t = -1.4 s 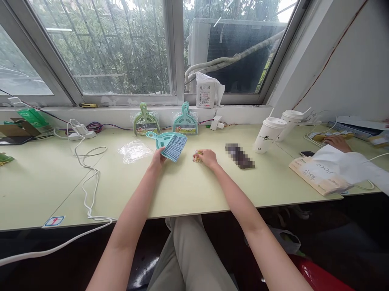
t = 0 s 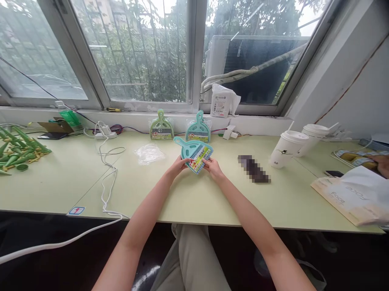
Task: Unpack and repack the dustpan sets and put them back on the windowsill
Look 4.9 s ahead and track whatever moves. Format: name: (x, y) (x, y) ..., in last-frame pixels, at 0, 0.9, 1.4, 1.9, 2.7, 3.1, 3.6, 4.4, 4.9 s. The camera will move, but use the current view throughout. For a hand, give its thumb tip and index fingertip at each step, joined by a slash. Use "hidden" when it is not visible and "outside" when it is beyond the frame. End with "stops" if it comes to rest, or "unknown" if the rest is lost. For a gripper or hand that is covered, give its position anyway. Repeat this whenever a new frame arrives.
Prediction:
teal dustpan and brush set: (194, 154) (197, 158) (196, 161) (200, 158) (197, 151) (199, 149) (203, 145) (205, 147) (201, 145)
colorful paper label card: (200, 158) (203, 160) (202, 163) (205, 159) (202, 155) (204, 154) (207, 152) (207, 156) (203, 154)
clear plastic bag: (150, 154) (162, 154) (165, 153) (171, 151) (175, 142) (187, 144) (199, 142) (204, 147) (201, 148)
left hand: (191, 158)/(192, 155) (176, 160)/(179, 161) (171, 161)/(177, 150) (176, 159)/(182, 147) (182, 147)/(184, 146) (196, 155)/(196, 149) (203, 160)/(202, 153) (201, 161)/(197, 150) (197, 159)/(193, 149)
right hand: (201, 158)/(202, 157) (206, 160)/(207, 158) (204, 162)/(205, 159) (207, 160)/(208, 158) (204, 155)/(206, 154) (205, 155)/(207, 154) (208, 155)/(211, 153) (220, 149)/(218, 152) (213, 151)/(213, 150)

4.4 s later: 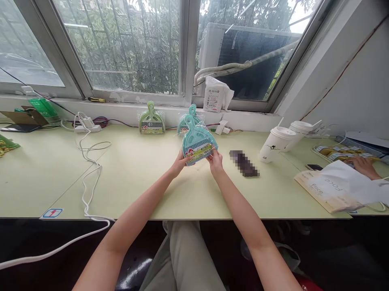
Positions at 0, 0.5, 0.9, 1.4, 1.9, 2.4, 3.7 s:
teal dustpan and brush set: (198, 142) (193, 140) (194, 141) (182, 142) (189, 148) (192, 149) (151, 124)
colorful paper label card: (199, 151) (195, 149) (196, 149) (185, 149) (191, 155) (193, 156) (152, 132)
clear plastic bag: (197, 142) (193, 143) (194, 144) (182, 145) (188, 150) (192, 150) (151, 125)
left hand: (193, 156)/(189, 146) (189, 154)/(185, 145) (190, 154)/(190, 147) (177, 151)/(176, 145) (181, 156)/(182, 152) (184, 153)/(186, 151) (140, 133)/(138, 129)
right hand: (212, 144)/(210, 148) (206, 146)/(206, 145) (203, 149)/(207, 145) (209, 152)/(207, 147) (206, 148)/(203, 147) (205, 151)/(205, 148) (164, 132)/(163, 124)

